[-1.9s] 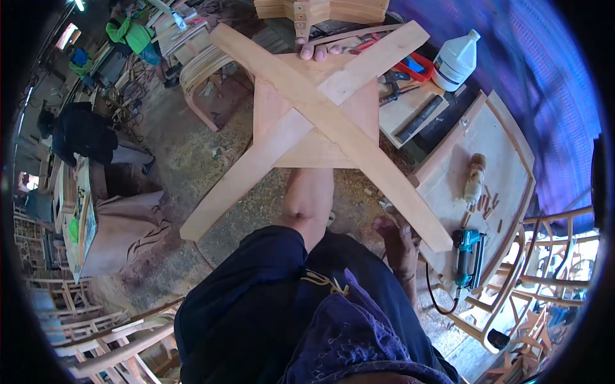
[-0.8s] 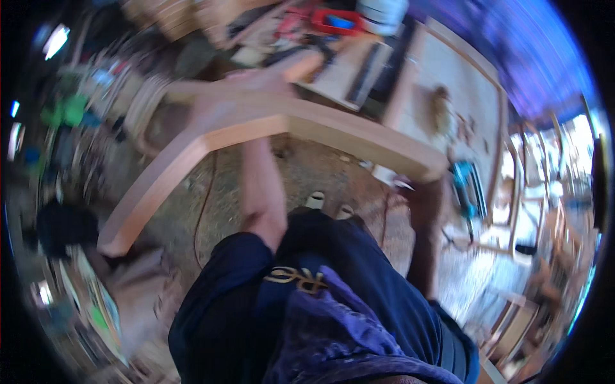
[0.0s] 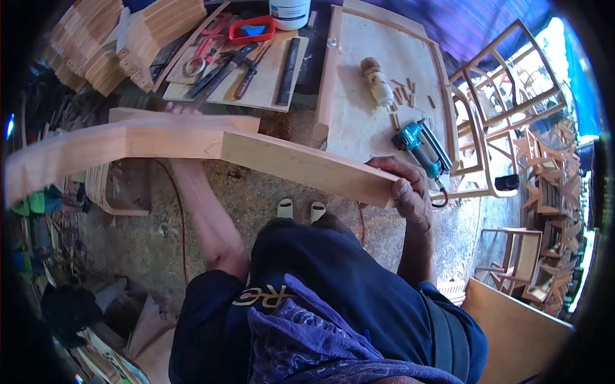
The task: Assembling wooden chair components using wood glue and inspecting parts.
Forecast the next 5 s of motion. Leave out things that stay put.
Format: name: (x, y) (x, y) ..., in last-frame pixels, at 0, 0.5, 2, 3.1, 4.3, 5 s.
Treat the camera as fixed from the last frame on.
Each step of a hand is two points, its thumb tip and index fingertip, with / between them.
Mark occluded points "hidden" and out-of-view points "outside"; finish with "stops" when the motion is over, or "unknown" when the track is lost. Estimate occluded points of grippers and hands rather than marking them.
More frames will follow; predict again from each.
X-shaped wooden chair base: (183, 134) (198, 154) (213, 213) (212, 179) (208, 180) (215, 180)
left hand: (164, 119)/(177, 111) (184, 152)/(198, 147) (204, 212)/(209, 196) (193, 195)/(197, 182) (200, 197)/(206, 182) (199, 189)/(208, 176)
right hand: (394, 187)/(372, 163) (334, 178)/(329, 179) (326, 62)/(327, 48) (386, 47)/(346, 62) (378, 97)/(381, 91) (384, 73)/(381, 56)

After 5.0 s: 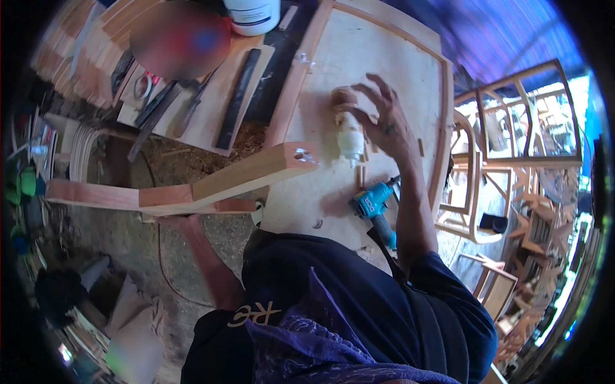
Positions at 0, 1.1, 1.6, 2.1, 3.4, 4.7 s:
X-shaped wooden chair base: (171, 202) (177, 230) (177, 228) (173, 216) (161, 218) (152, 227)
left hand: (154, 214)/(165, 195) (169, 235)/(173, 224) (169, 235)/(176, 218) (157, 235)/(161, 214) (149, 242)/(151, 216) (141, 247)/(145, 227)
right hand: (355, 114)/(355, 89) (325, 62)/(317, 51) (328, 63)/(312, 55) (293, 160)/(276, 138) (252, 220)/(224, 208) (201, 154)/(197, 131)

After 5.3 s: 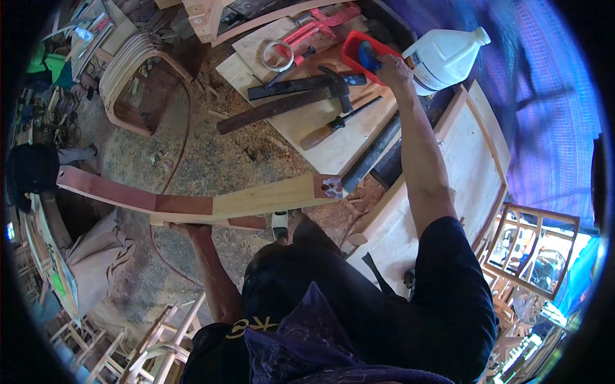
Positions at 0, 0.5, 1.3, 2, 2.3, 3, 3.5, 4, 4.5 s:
X-shaped wooden chair base: (184, 210) (184, 213) (183, 215) (182, 218) (183, 217) (182, 217) (186, 217) (188, 208) (213, 197)
left hand: (166, 223)/(176, 202) (163, 226)/(171, 206) (162, 230)/(173, 207) (163, 234)/(172, 213) (161, 234)/(172, 210) (162, 228)/(173, 209) (163, 233)/(175, 210) (165, 225)/(179, 199) (171, 219)/(185, 192)
right hand: (381, 65)/(378, 61) (367, 61)/(363, 51) (356, 57)/(351, 50) (358, 54)/(364, 50) (363, 49)/(364, 44) (377, 61)/(381, 65) (368, 54)/(375, 53) (410, 85)/(418, 69) (315, 257)/(332, 219)

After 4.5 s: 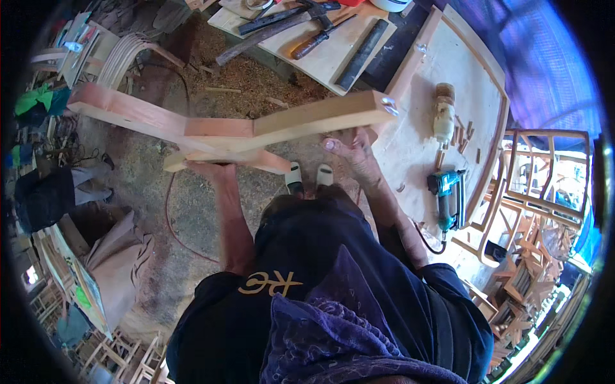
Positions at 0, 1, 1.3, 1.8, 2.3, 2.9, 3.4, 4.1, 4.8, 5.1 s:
X-shaped wooden chair base: (219, 139) (410, 179) (434, 174) (432, 166) (422, 159) (426, 149) (422, 171) (512, 85) (464, 62) (474, 69)
left hand: (180, 166)/(192, 141) (369, 180)/(368, 167) (398, 171)/(398, 167) (431, 354)/(445, 349) outside (478, 339)/(508, 320) (399, 58)/(407, 72) (500, 9)/(497, 15) (460, 27)/(446, 12) (474, 39)/(460, 27)
right hand: (325, 144)/(334, 108) (513, 202)/(497, 172) (528, 214)/(516, 183) (527, 225)/(520, 192) (524, 214)/(513, 182) (523, 205)/(513, 176) (522, 223)/(511, 188) unknown

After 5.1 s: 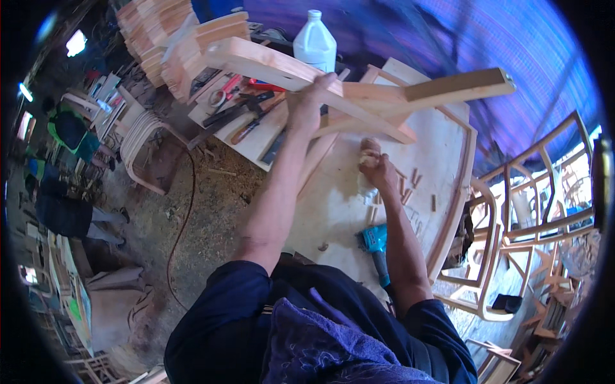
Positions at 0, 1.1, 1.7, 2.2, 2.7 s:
X-shaped wooden chair base: (351, 106) (317, 112) (309, 150) (300, 153) (314, 127)
stained glue squeeze bottle: (369, 168) outside (367, 52) (265, 69) (105, 86)
left hand: (331, 77)/(323, 74) (338, 103)/(324, 91) (339, 164)/(327, 119) (339, 167)/(324, 124) (347, 136)/(330, 100)
right hand: (360, 166)/(379, 159) outside (558, 190)/(488, 13) (393, 99)/(405, 23) (158, 43)/outside

